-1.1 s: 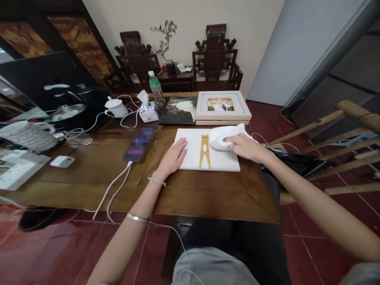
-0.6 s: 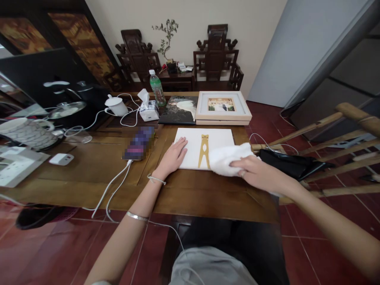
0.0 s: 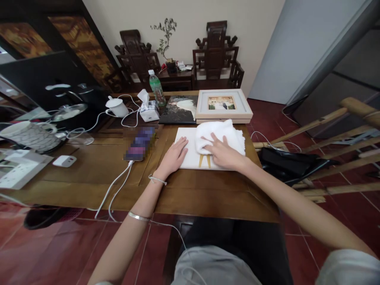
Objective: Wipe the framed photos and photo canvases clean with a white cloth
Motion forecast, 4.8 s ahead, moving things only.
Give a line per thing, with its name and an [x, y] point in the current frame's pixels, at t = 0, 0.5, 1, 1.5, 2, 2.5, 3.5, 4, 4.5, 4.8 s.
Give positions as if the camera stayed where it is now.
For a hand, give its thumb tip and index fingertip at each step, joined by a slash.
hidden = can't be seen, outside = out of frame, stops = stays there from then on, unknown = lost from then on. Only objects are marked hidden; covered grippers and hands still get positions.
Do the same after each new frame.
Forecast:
white cloth: [220, 139] [217, 162] [213, 126] [213, 169] [211, 132] [211, 170] [203, 160] [216, 134] [212, 127] [236, 141]
left hand: [187, 149]/[189, 141] [187, 149]/[189, 141] [187, 149]/[190, 141] [186, 148]/[190, 141] [186, 148]/[190, 140] [186, 148]/[190, 140] [181, 144]/[184, 133] [191, 152]/[192, 145] [189, 151]/[191, 144] [187, 150]/[190, 144]
right hand: [218, 156]/[201, 150] [215, 176]/[199, 176] [207, 133]/[197, 131] [212, 189]/[195, 188] [203, 142]/[192, 137] [205, 193]/[194, 191] [198, 182]/[192, 184] [207, 143]/[200, 143] [202, 132]/[198, 135] [237, 154]/[224, 152]

